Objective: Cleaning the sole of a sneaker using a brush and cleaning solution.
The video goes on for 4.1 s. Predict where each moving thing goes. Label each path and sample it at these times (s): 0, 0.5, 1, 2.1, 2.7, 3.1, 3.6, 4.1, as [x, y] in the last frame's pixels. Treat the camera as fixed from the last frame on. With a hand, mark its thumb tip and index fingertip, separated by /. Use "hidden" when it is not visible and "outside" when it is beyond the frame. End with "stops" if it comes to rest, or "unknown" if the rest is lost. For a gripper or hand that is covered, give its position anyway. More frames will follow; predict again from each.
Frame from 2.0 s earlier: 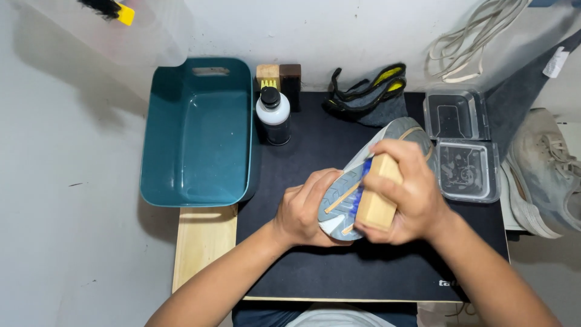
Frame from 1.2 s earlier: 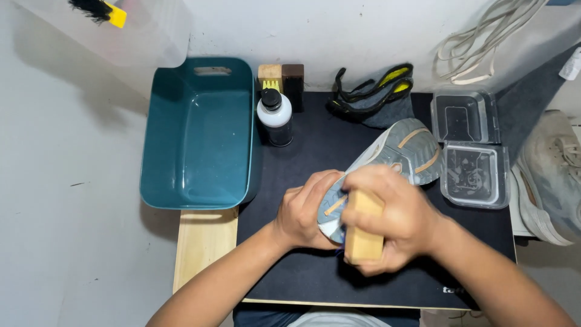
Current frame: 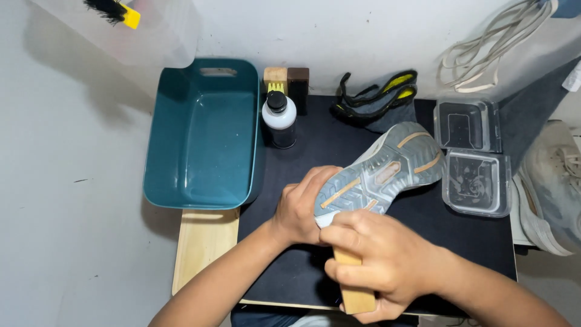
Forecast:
sneaker with gray and orange sole: [380, 178] [381, 179] [383, 178] [366, 185] [383, 186] stops
wooden brush with blue bristles: [353, 275] [350, 266] [360, 248] [388, 175] [354, 266] [363, 254] [347, 269] [375, 236]
left hand: [346, 217]/[337, 172] [345, 218]/[340, 176] [353, 239]/[343, 179] [361, 246]/[338, 177] [349, 225]/[343, 182] [363, 240]/[346, 183] [361, 244]/[345, 185] [357, 238]/[343, 184]
right hand: [350, 316]/[333, 273] [342, 306]/[330, 261] [347, 287]/[341, 241] [355, 195]/[378, 160] [327, 296]/[342, 252] [328, 278]/[350, 241] [319, 292]/[329, 260] [344, 264]/[362, 222]

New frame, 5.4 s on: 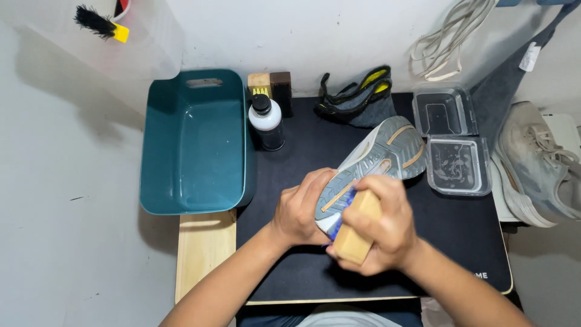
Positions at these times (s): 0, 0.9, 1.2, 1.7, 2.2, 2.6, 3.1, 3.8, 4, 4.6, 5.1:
wooden brush with blue bristles: [356, 227] [369, 216] [349, 239] [344, 253] [350, 241] [350, 246] [376, 222] [373, 220] [378, 212] [408, 185] [392, 196]
left hand: [356, 230]/[336, 175] [351, 231]/[333, 177] [346, 218]/[332, 173] [343, 219]/[332, 176] [346, 225]/[332, 175] [343, 219]/[333, 176] [351, 227]/[334, 178] [346, 218]/[335, 174] [354, 226]/[332, 175] [358, 234]/[336, 177] [356, 228]/[332, 175]
right hand: [329, 251]/[347, 219] [341, 239]/[359, 203] [319, 266]/[340, 226] [316, 277]/[333, 239] [325, 271]/[340, 229] [320, 271]/[341, 231] [343, 237]/[365, 208] [337, 232]/[367, 203] [344, 228]/[371, 198] [376, 192]/[401, 171] [357, 205]/[386, 181]

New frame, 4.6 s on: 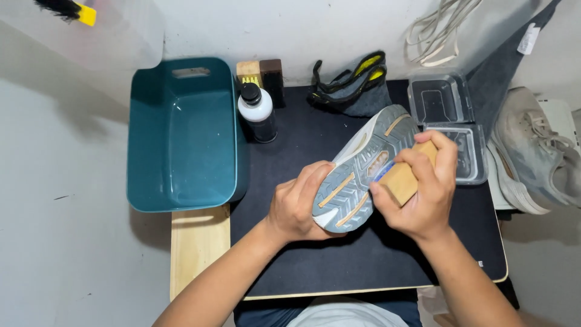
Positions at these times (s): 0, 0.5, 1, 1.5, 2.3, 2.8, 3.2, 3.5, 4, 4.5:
wooden brush with blue bristles: [406, 174] [389, 186] [391, 195] [364, 222] [400, 179] [397, 183] [401, 169] [353, 230] [382, 192] [391, 185]
left hand: [354, 226]/[330, 168] [352, 220]/[327, 166] [352, 220]/[329, 167] [341, 219]/[328, 167] [353, 223]/[327, 167] [352, 226]/[327, 166] [352, 221]/[328, 167] [343, 215]/[327, 165] [349, 216]/[325, 165] [354, 223]/[328, 167]
right hand: [372, 183]/[398, 160] [353, 197]/[382, 171] [353, 202]/[383, 178] [329, 236]/[356, 206] [363, 187]/[392, 166] [361, 194]/[389, 168] [361, 188]/[387, 162] [323, 253]/[344, 215] [344, 203]/[375, 175] [354, 198]/[382, 170]

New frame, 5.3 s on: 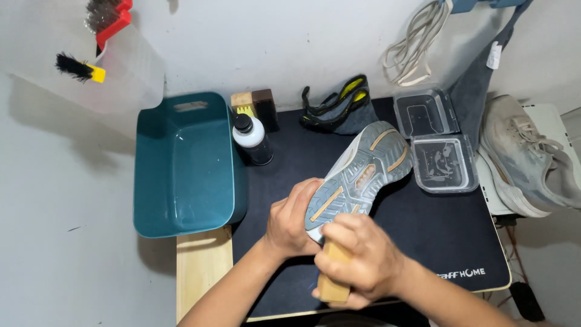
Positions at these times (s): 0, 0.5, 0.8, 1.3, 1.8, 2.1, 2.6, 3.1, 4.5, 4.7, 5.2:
wooden brush with blue bristles: [336, 268] [344, 257] [345, 242] [371, 203] [359, 222] [378, 188] [379, 181] [378, 181] [374, 193] [335, 253] [359, 206]
left hand: [344, 237]/[320, 185] [347, 237]/[322, 185] [339, 230]/[318, 183] [346, 238]/[320, 185] [337, 230]/[319, 184] [350, 239]/[321, 185] [350, 239]/[320, 185] [349, 246]/[321, 185] [342, 240]/[317, 186] [328, 225]/[317, 185] [347, 240]/[319, 185]
right hand: [317, 293]/[315, 262] [322, 283]/[327, 250] [319, 270]/[334, 230] [344, 228]/[360, 190] [331, 242]/[350, 208] [348, 203]/[369, 175] [349, 192]/[373, 167] [346, 195]/[370, 170] [344, 208]/[365, 176] [313, 280]/[322, 245] [332, 234]/[348, 200]

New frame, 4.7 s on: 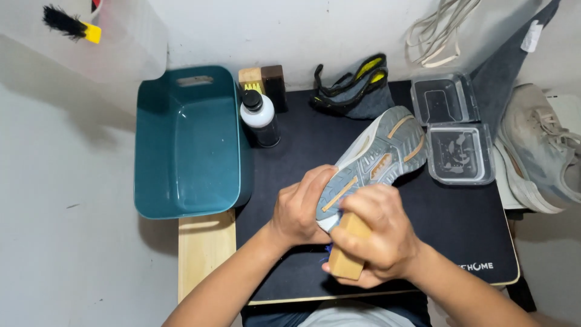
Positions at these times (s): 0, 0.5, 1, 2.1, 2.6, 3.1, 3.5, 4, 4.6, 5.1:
wooden brush with blue bristles: [350, 244] [376, 196] [476, 193] [474, 223] [353, 234] [363, 223] [358, 236] [377, 209] [475, 218] [450, 222]
left hand: [342, 215]/[333, 172] [360, 231]/[334, 173] [357, 225]/[329, 165] [358, 227]/[329, 169] [348, 222]/[331, 171] [346, 215]/[329, 173] [356, 225]/[335, 174] [357, 226]/[330, 172] [358, 227]/[328, 167] [355, 237]/[327, 175]
right hand: [325, 271]/[335, 235] [346, 224]/[364, 189] [529, 180]/[461, 176] [545, 236]/[450, 194] [321, 265]/[345, 222] [347, 259]/[353, 216] [337, 264]/[345, 231] [353, 234]/[366, 202] [523, 225]/[459, 195] [442, 237]/[470, 205]

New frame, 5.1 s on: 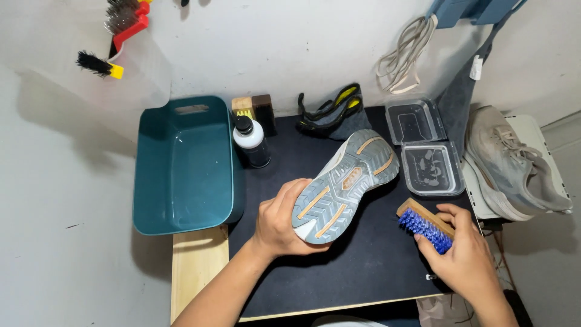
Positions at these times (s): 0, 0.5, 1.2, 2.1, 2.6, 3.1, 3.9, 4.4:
sneaker with gray and orange sole: [346, 185] [343, 188] [340, 184] [352, 172] [345, 174] [340, 173] [336, 174] [334, 173]
wooden brush with blue bristles: [427, 227] [420, 214] stops
gray and yellow microfiber cloth: [336, 115] [336, 115] [359, 92] [330, 225] [316, 253] [328, 272] [425, 241] [344, 230]
left hand: [337, 239]/[309, 184] [332, 239]/[308, 187] [333, 240]/[307, 183] [319, 217]/[308, 185] [312, 197]/[308, 176] [322, 212]/[305, 175] [321, 213]/[304, 176] [303, 230]/[310, 183]
right hand: [419, 240]/[442, 209] [396, 153]/[406, 131] [365, 105]/[365, 94] [340, 249]/[346, 243] [328, 262]/[341, 278] [331, 271]/[339, 286] [418, 240]/[426, 233] [337, 258]/[336, 227]

